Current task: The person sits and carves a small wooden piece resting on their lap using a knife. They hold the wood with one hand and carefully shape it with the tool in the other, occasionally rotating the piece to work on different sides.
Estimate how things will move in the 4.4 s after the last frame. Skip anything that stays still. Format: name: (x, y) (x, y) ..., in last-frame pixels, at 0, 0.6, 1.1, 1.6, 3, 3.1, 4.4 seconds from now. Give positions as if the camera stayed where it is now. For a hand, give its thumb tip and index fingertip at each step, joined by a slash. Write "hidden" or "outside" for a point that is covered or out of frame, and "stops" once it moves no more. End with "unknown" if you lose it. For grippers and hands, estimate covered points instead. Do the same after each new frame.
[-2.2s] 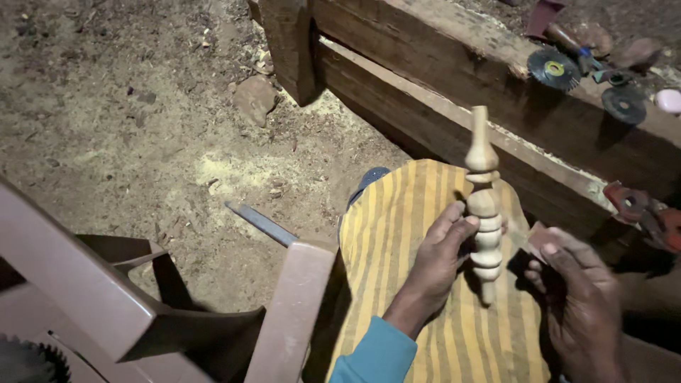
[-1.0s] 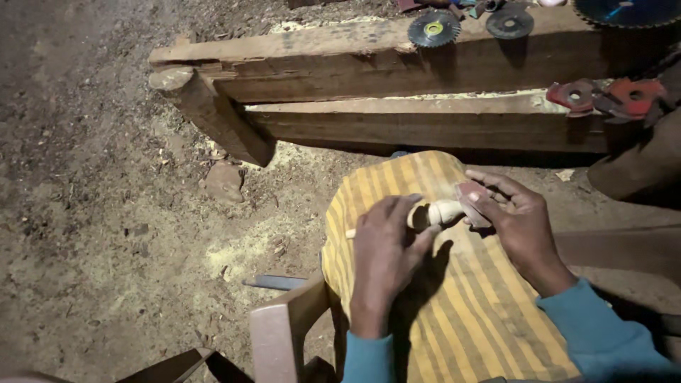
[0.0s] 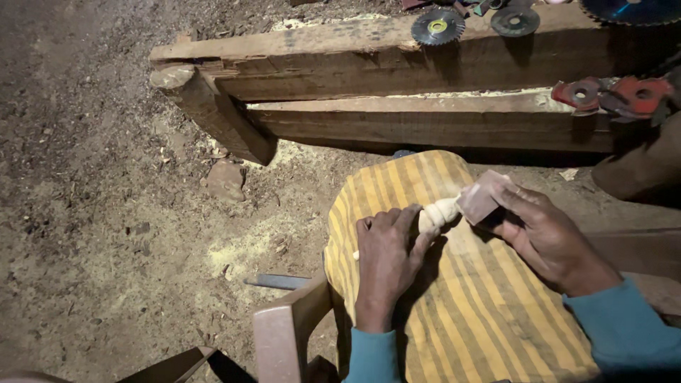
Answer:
turned wooden spindle: (429, 220) (432, 216) (430, 215) (429, 216) (420, 227) (421, 228) (414, 225)
folded sandpaper piece: (482, 198) (500, 195) (502, 202) (494, 201) (437, 210) (441, 217) (430, 209)
left hand: (434, 235)/(416, 205) (438, 231)/(415, 208) (437, 231)/(415, 209) (437, 231)/(414, 209) (426, 238)/(413, 229) (426, 236)/(413, 231) (421, 237)/(404, 227)
right hand: (506, 185)/(479, 185) (506, 188)/(494, 186) (506, 188)/(488, 187) (491, 189)/(479, 192) (428, 214)/(445, 216) (426, 213)/(442, 212) (416, 208)/(432, 213)

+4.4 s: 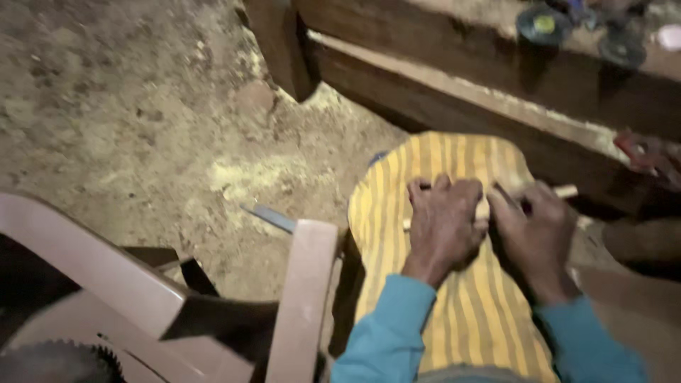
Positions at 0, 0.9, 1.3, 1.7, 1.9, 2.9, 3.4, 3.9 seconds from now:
folded sandpaper piece: (507, 199) (513, 215) (510, 199) (513, 204) (511, 202) (513, 199) (517, 207) (512, 194)
left hand: (484, 223)/(473, 207) (491, 230)/(476, 211) (490, 222)/(472, 211) (491, 225)/(473, 213) (492, 224)/(473, 213) (494, 223)/(473, 208) (496, 230)/(477, 199) (499, 223)/(473, 207)

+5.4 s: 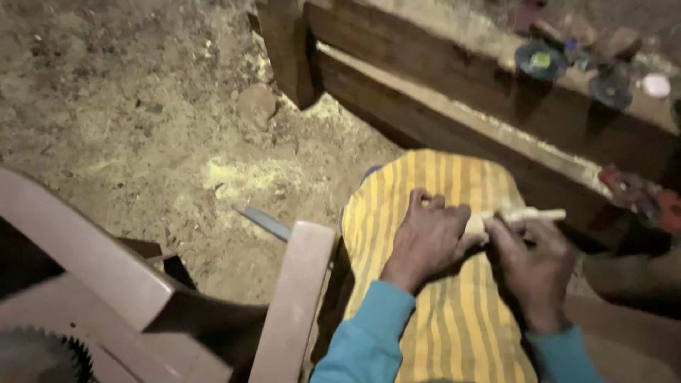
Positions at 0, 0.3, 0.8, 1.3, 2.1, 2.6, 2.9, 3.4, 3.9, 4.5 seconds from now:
folded sandpaper piece: (504, 226) (503, 224) (502, 215) (502, 218) (500, 212) (500, 224) (503, 228) (501, 213) (503, 227) (500, 228)
left hand: (487, 240)/(458, 226) (486, 241)/(458, 225) (485, 238)/(461, 221) (483, 235)/(462, 209) (488, 233)/(470, 206) (483, 240)/(464, 219) (484, 239)/(461, 222) (484, 237)/(466, 215) (482, 242)/(462, 220) (484, 242)/(468, 216)

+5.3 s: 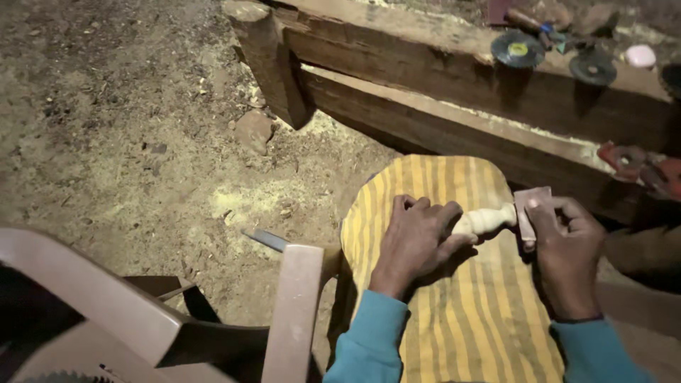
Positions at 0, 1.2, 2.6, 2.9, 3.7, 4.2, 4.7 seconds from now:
folded sandpaper piece: (531, 212) (477, 217) (480, 217) (476, 213) (488, 224) (480, 214) (493, 233)
right hand: (528, 201)/(524, 208) (471, 218)/(480, 219) (477, 222)/(485, 225) (476, 217)/(487, 222) (478, 215)/(490, 219) (480, 216)/(489, 217) (481, 222)/(491, 223)

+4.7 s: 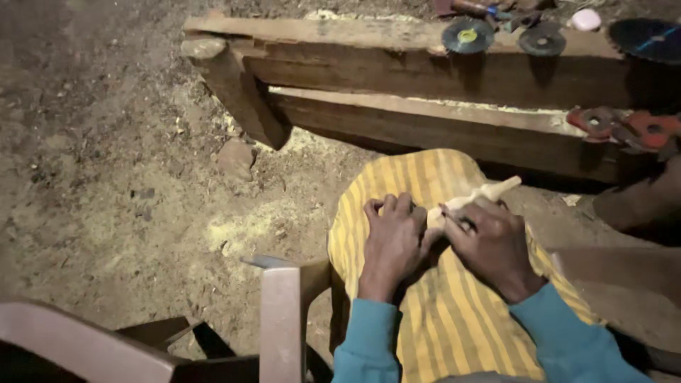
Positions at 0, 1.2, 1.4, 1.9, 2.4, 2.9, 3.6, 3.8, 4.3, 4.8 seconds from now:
folded sandpaper piece: (454, 218) (440, 206) (445, 202) (495, 185) (485, 190) (456, 216) (447, 204) (443, 215) (444, 213) (447, 229)
left hand: (440, 229)/(422, 222) (433, 225)/(417, 221) (430, 221)/(416, 220) (439, 231)/(421, 212) (443, 215)/(420, 201) (442, 219)/(420, 210) (439, 223)/(424, 214) (438, 226)/(420, 218) (432, 224)/(421, 222) (433, 232)/(420, 223)
right hand: (442, 210)/(451, 209) (437, 209)/(448, 207) (435, 205)/(445, 203) (494, 178)/(498, 179) (483, 185)/(485, 187) (452, 203)/(456, 188) (444, 192)/(463, 198) (434, 197)/(448, 198) (440, 197)/(456, 192) (437, 202)/(455, 200)

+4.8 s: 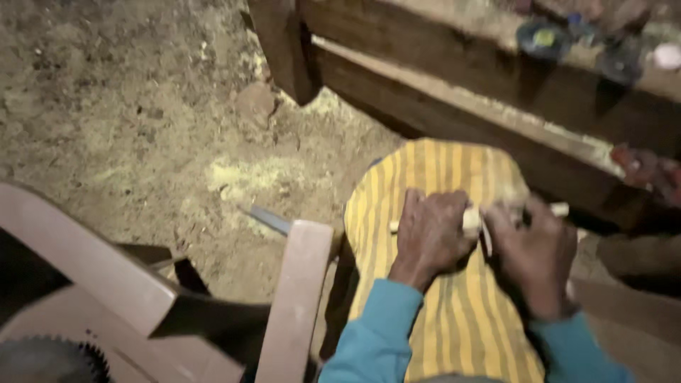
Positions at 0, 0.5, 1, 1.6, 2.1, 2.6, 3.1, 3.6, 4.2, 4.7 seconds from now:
folded sandpaper piece: (487, 229) (486, 224) (489, 233) (487, 238) (487, 211) (488, 225) (493, 220) (484, 207) (482, 199) (484, 196)
left hand: (475, 228)/(464, 216) (477, 234)/(462, 208) (483, 238)/(463, 225) (479, 239)/(465, 225) (476, 228)/(463, 217) (483, 233)/(464, 214) (483, 234)/(464, 215) (475, 225)/(464, 209) (466, 223)/(459, 201) (473, 226)/(466, 196)
right hand: (485, 200)/(504, 202) (487, 206)/(504, 206) (486, 209)/(504, 212) (485, 218)/(504, 222) (482, 198)/(501, 206) (483, 211)/(504, 218) (484, 203)/(502, 207) (483, 195)/(504, 200) (478, 188)/(497, 198) (479, 179)/(498, 184)

